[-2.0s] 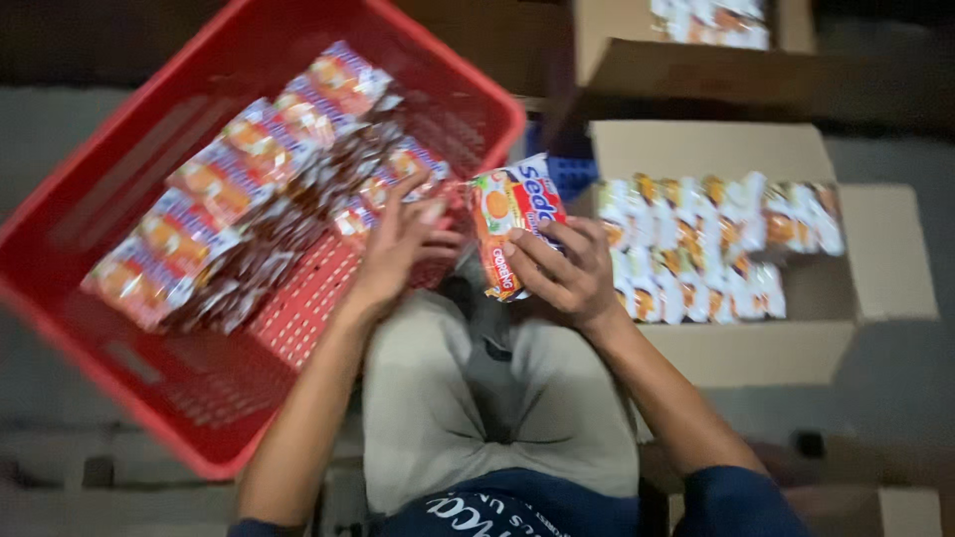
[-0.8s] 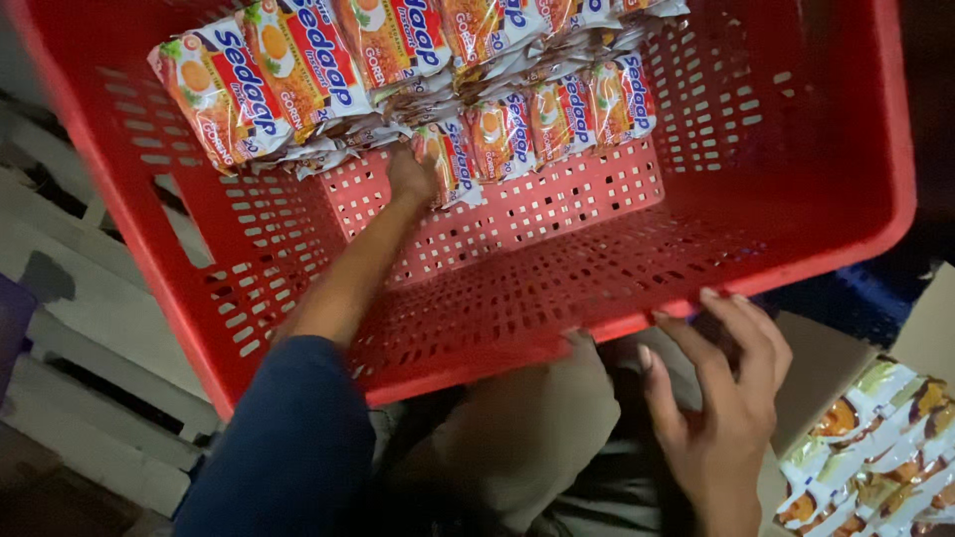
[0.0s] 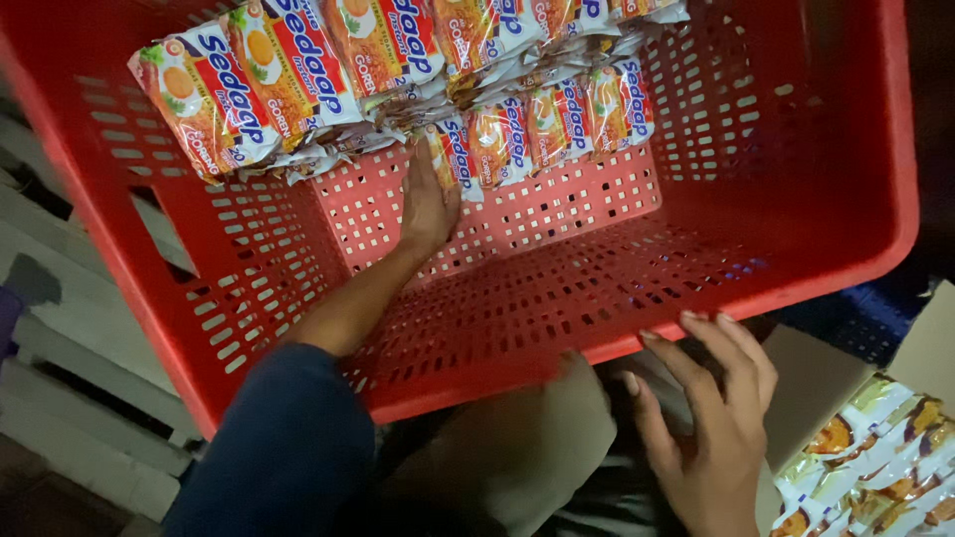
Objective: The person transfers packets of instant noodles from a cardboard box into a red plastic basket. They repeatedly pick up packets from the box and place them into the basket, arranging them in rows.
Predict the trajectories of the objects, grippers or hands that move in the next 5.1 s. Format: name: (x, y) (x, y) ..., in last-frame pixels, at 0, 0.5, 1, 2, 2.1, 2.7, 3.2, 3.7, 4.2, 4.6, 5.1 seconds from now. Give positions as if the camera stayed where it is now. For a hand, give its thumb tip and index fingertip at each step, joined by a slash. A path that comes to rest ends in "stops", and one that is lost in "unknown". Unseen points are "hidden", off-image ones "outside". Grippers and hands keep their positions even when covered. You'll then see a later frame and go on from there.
orange and white Sedaap noodle packet: (452, 160) (383, 207) hidden hidden hidden (300, 241) stops
orange and white Sedaap noodle packet: outside outside outside (926, 277) (925, 273) outside (629, 398) (273, 277) (239, 310) (245, 288) (247, 276)
left hand: (454, 187)/(420, 139) (416, 236)/(362, 206) (505, 237)/(475, 189) (572, 238)/(527, 188) (571, 237)/(523, 185) (527, 251)/(534, 219) (445, 303)/(448, 245) (293, 267)/(234, 229) (243, 308)/(215, 291) (261, 306)/(230, 307) (268, 272)/(228, 273)
right hand: (636, 382)/(651, 346) (590, 356)/(592, 319) (796, 393)/(805, 375) (860, 287)/(897, 289) (860, 282)/(893, 286) outside (618, 354)/(589, 358) (386, 332)/(377, 311) (369, 300)/(353, 281) (366, 299)/(352, 270) (368, 306)/(357, 273)

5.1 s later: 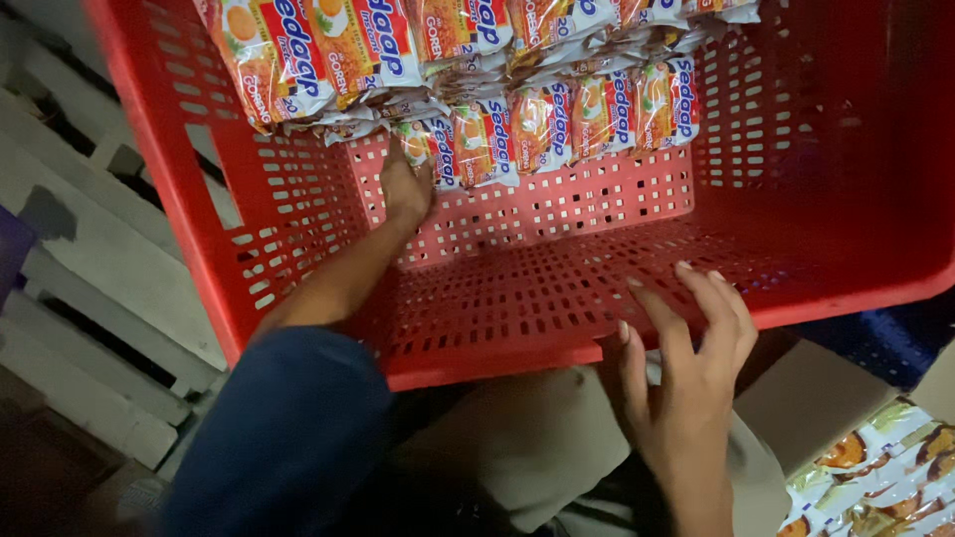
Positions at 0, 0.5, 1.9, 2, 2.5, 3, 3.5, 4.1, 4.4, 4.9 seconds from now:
orange and white Sedaap noodle packet: (428, 154) (601, 96) hidden hidden hidden hidden (401, 116) stops
orange and white Sedaap noodle packet: hidden hidden outside outside outside outside outside (440, 156) (343, 133) (326, 111)
left hand: (440, 157)/(401, 131) (662, 121)/(584, 63) (752, 249)/(753, 168) (765, 283)/(760, 191) (781, 314)/(794, 225) (779, 316)/(793, 241) (698, 359)/(738, 305) (454, 140)/(441, 80) (361, 121)/(329, 94) (325, 122)/(288, 94)
right hand: (629, 333)/(643, 294) (744, 427)/(788, 398) outside (889, 534)/(902, 530) (935, 497)/(939, 511) outside (866, 520)/(879, 494) (496, 268)/(468, 244) (493, 255)/(478, 228) (494, 254)/(496, 223)

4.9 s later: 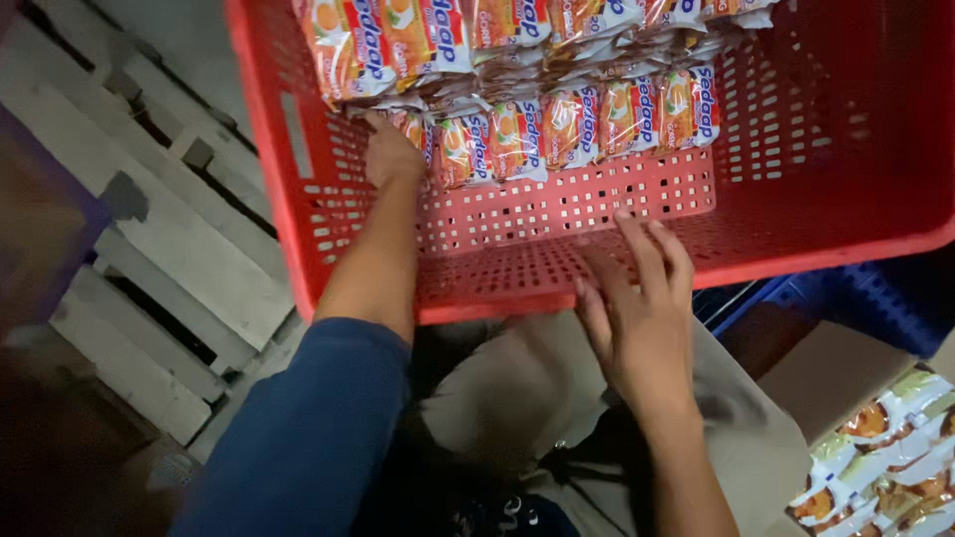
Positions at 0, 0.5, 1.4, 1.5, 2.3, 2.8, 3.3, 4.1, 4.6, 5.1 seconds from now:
orange and white Sedaap noodle packet: (406, 142) (416, 149) (418, 153) (417, 156) (425, 160) stops
left hand: (402, 152)/(372, 125) (409, 171)/(385, 139) (454, 194)/(406, 144) (464, 193)/(407, 142) (473, 147)/(430, 143) (477, 130)/(436, 183) (459, 156)/(425, 201) (502, 140)/(490, 205) (549, 135)/(554, 168) (646, 143)/(634, 151)
right hand: (580, 287)/(585, 256) (582, 302)/(586, 258) (582, 301)/(587, 256) (581, 300)/(585, 257) (579, 301)/(578, 252) (583, 307)/(587, 262) (584, 307)/(590, 262) (576, 301)/(586, 253) (577, 299)/(586, 254) (596, 299)/(600, 291)

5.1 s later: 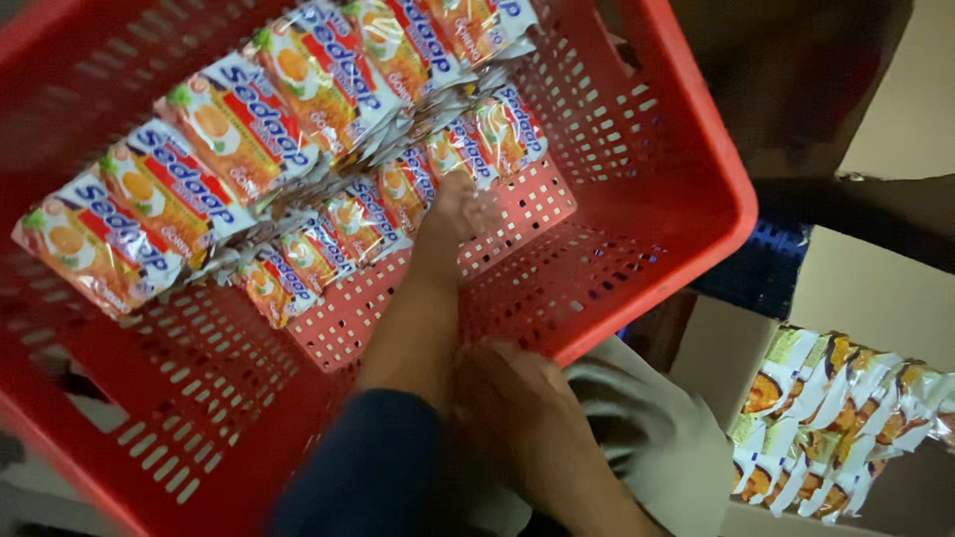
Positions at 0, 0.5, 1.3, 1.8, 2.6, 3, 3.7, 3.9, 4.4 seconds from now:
orange and white Sedaap noodle packet: hidden hidden outside outside (946, 429) outside outside outside (458, 233)
left hand: (476, 187)/(476, 188) (529, 164)/(529, 127) (544, 218)/(524, 188) (573, 277)/(571, 229) (737, 390)/(694, 311) (707, 356)/(676, 297) (665, 443)/(678, 397) (650, 494)/(637, 402) (451, 250)/(404, 206)
right hand: (465, 413)/(465, 402) (467, 421)/(453, 407) (516, 456)/(494, 439) outside (951, 440)/(934, 435) outside outside outside (669, 401)/(703, 399)

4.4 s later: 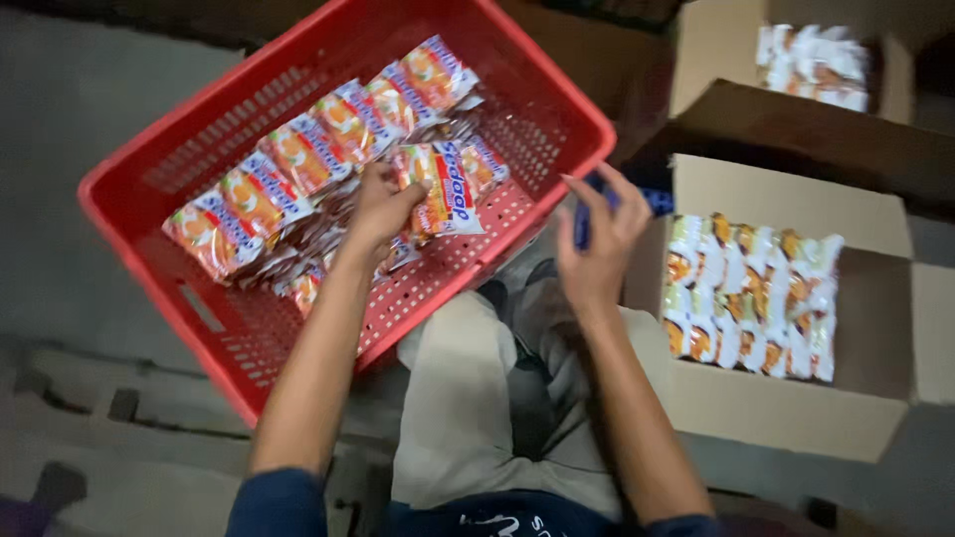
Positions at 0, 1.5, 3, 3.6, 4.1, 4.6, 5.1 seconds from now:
orange and white Sedaap noodle packet: (439, 188) (476, 160) stops
orange and white Sedaap noodle packet: (821, 268) (821, 268) (821, 268) (838, 279) (836, 292) (860, 294) (610, 223)
left hand: (434, 189)/(405, 178) (467, 162)/(446, 163) (587, 188)/(553, 171) (586, 196)/(562, 172) (581, 198)/(563, 177) (581, 206)/(586, 196) (561, 235)/(563, 207)
right hand: (563, 218)/(567, 192) (570, 204)/(577, 194) (807, 357)/(816, 334) (846, 296)/(839, 296) (835, 310)/(855, 299) (849, 334)/(897, 305) (607, 284)/(602, 266)

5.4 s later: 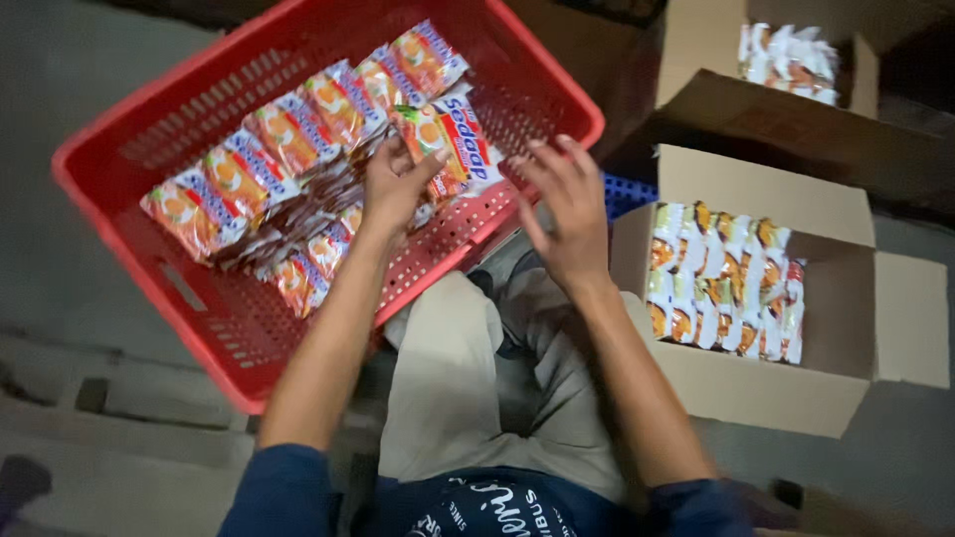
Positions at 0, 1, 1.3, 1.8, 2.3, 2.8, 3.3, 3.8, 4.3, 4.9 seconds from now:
orange and white Sedaap noodle packet: (446, 146) (406, 194) (412, 180) (433, 168) (434, 165) (434, 162) (443, 168) (452, 174) stops
orange and white Sedaap noodle packet: hidden hidden hidden hidden hidden hidden hidden (827, 337) (801, 322) (898, 322)
left hand: (455, 151)/(422, 136) (408, 189)/(380, 187) (412, 182)/(393, 183) (426, 169)/(416, 182) (450, 200)/(443, 173) (447, 197)/(447, 162) (499, 171)/(481, 141) (618, 199)/(575, 156) (616, 201)/(583, 161) (596, 203)/(586, 166)
right hand: (521, 197)/(519, 168) (575, 197)/(557, 198) (571, 194)/(557, 201) (564, 196)/(552, 203) (548, 192)/(541, 197) (543, 198)/(533, 198) (637, 282)/(636, 260) (813, 357)/(832, 346) (783, 335)/(809, 324) (872, 360)/(881, 337)

